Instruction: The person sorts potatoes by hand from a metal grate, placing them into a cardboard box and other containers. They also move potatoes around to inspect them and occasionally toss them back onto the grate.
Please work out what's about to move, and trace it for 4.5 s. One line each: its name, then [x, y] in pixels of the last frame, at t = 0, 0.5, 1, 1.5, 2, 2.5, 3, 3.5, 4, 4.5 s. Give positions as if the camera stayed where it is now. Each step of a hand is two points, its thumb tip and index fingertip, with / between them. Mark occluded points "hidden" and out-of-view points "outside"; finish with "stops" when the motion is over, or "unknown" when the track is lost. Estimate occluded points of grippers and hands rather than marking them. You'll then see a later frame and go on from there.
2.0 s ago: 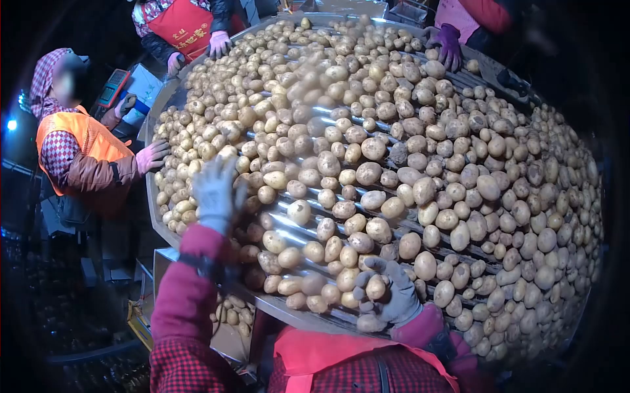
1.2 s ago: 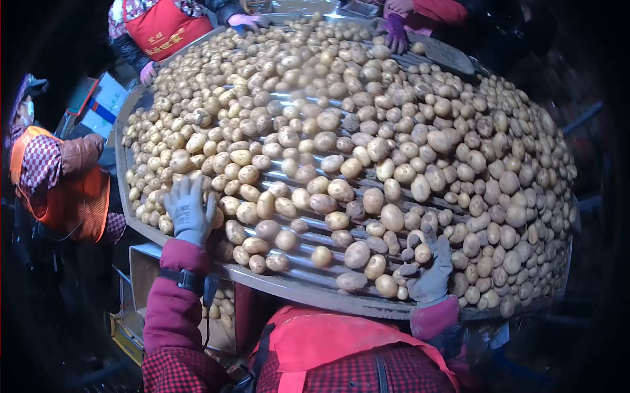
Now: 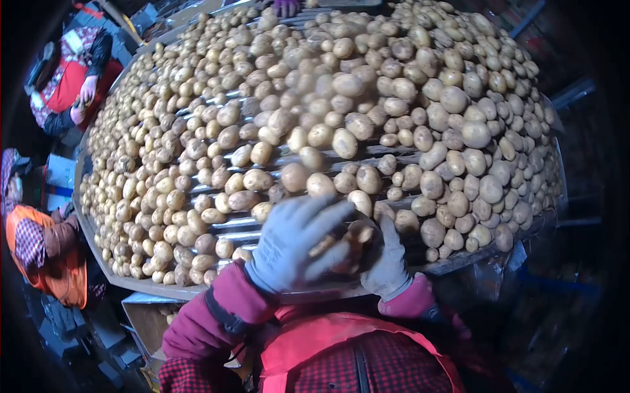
handful of small potatoes: [362, 236] [427, 242] [419, 232] [418, 234] [390, 236] [379, 232] [378, 236] [411, 237] [440, 237] [434, 237]
left hand: [341, 246]/[345, 202] [379, 220]/[390, 192] [238, 205]/[236, 198] [301, 200]/[304, 181] [353, 225]/[378, 212] [313, 213]/[318, 201] [291, 215]/[295, 210] [383, 260]/[404, 233] [300, 255]/[304, 237] [350, 275]/[377, 269]
right hand: [390, 212]/[350, 215] [455, 228]/[424, 216] [444, 216]/[417, 209] [443, 215]/[414, 209] [418, 209]/[387, 210] [407, 211]/[376, 211] [409, 215]/[374, 212] [394, 240]/[376, 227] [463, 228]/[442, 215] [458, 225]/[434, 213]

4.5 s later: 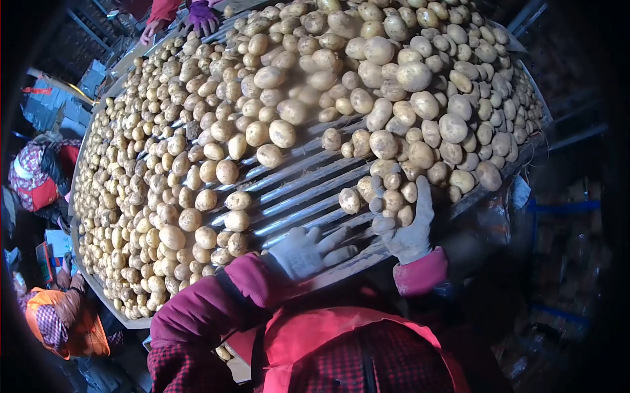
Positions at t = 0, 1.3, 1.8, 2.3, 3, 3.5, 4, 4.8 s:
handful of small potatoes: [399, 198] [437, 205] [389, 203] hidden hidden outside hidden hidden
left hand: [325, 261]/[351, 248] [385, 230]/[385, 213] [312, 217]/[309, 190] [242, 289]/[221, 272] outside outside [210, 391]/outside [183, 239]/[154, 221]
right hand: [422, 177]/[392, 173] [460, 195]/[434, 187] [414, 174]/[381, 180] [225, 233]/[203, 250] [206, 374]/[213, 379] outside [173, 378]/[179, 379] [267, 245]/[246, 204]

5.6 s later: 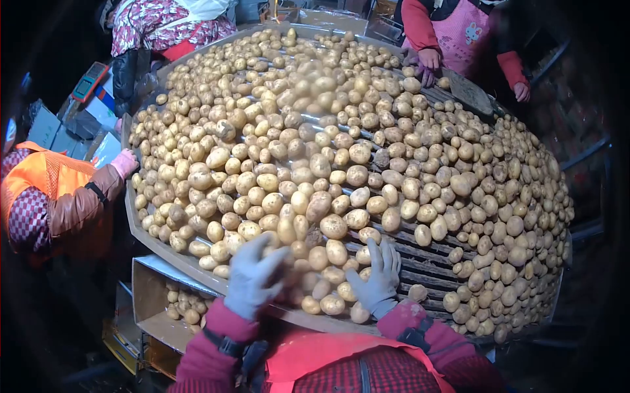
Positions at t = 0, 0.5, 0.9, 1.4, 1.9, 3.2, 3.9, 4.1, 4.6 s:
pair of large potatoes: hidden hidden [348, 252] [198, 333] [166, 290] hidden hidden hidden hidden
left hand: [281, 270]/[286, 249] [344, 239]/[348, 220] [353, 242]/[348, 225] [181, 322]/[199, 292] [169, 296]/[157, 291] [224, 258]/[211, 239] [224, 251]/[212, 234] stops
right hand: [351, 273]/[372, 242] [362, 265]/[374, 240] [363, 265]/[374, 241] [364, 261]/[376, 238] [362, 263]/[374, 241] [263, 116]/[291, 95] [417, 94]/[421, 93] [409, 90]/[415, 91] [343, 110]/[350, 99]

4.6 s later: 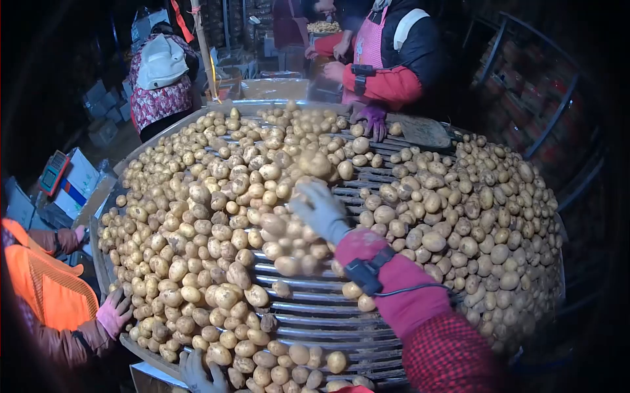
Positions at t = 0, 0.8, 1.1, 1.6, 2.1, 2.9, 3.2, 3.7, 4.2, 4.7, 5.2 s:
left hand: [213, 364]/[196, 351] [212, 366]/[199, 352] [212, 366]/[200, 351] [212, 365]/[198, 353] [212, 365]/[198, 354] [244, 370]/[224, 361] [255, 375]/[232, 366] [242, 382]/[220, 371] [190, 314]/[170, 292] [182, 274]/[171, 263] [194, 280]/[180, 263]
right hand: [294, 204]/[300, 188] [306, 207]/[317, 180] [307, 182]/[317, 163] [311, 234]/[320, 212] [299, 252]/[310, 243] outside outside [267, 377]/[260, 364] [302, 357]/[284, 353] [306, 351]/[283, 345] [318, 320]/[291, 326]

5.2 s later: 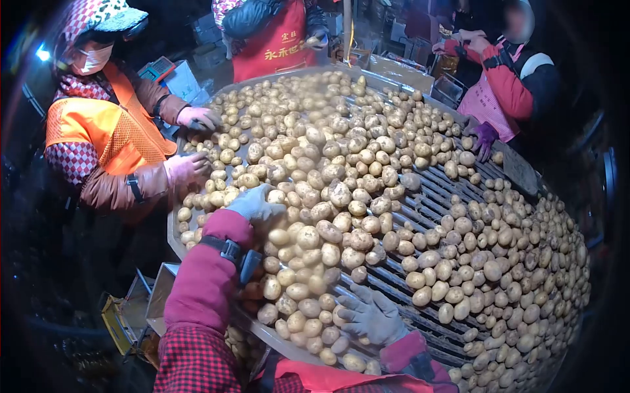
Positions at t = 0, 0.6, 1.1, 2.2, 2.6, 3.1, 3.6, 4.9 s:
round pale potato: hidden hidden hidden [372, 306] [371, 325] [325, 321] [236, 341] hidden
left hand: [282, 210]/[272, 190] [245, 200]/[260, 201] [268, 212]/[266, 203] [377, 322]/[381, 276] [374, 338]/[373, 309] [315, 317]/[343, 293] [238, 336]/[243, 323] [225, 339]/[208, 323]
right hand: [379, 291]/[354, 285] [382, 290]/[356, 282] [384, 292]/[359, 285] [367, 314]/[379, 288] [375, 310]/[374, 309] [401, 302]/[394, 293] [398, 300]/[392, 291] [390, 309]/[390, 295]

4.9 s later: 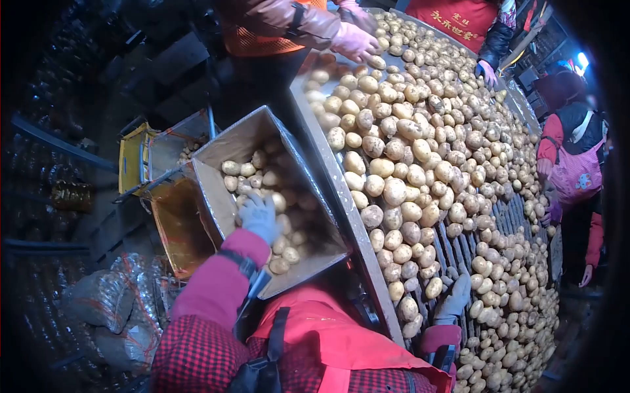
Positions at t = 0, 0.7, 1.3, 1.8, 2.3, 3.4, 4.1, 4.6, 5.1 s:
left hand: [279, 224]/[268, 198] [312, 210]/[302, 192] [245, 214]/[238, 196] [194, 212]/[184, 196] [245, 199]/[243, 193] [286, 203]/[276, 184] [312, 258]/[315, 245] [412, 344]/[432, 344] [442, 285]/[445, 274]
right hand: [464, 275]/[462, 265] [464, 273]/[462, 263] [464, 273]/[462, 263] [463, 272]/[462, 263] [463, 273]/[461, 264] [463, 272]/[462, 263] [463, 273]/[462, 263] [456, 292]/[458, 281] [480, 347]/[487, 342]

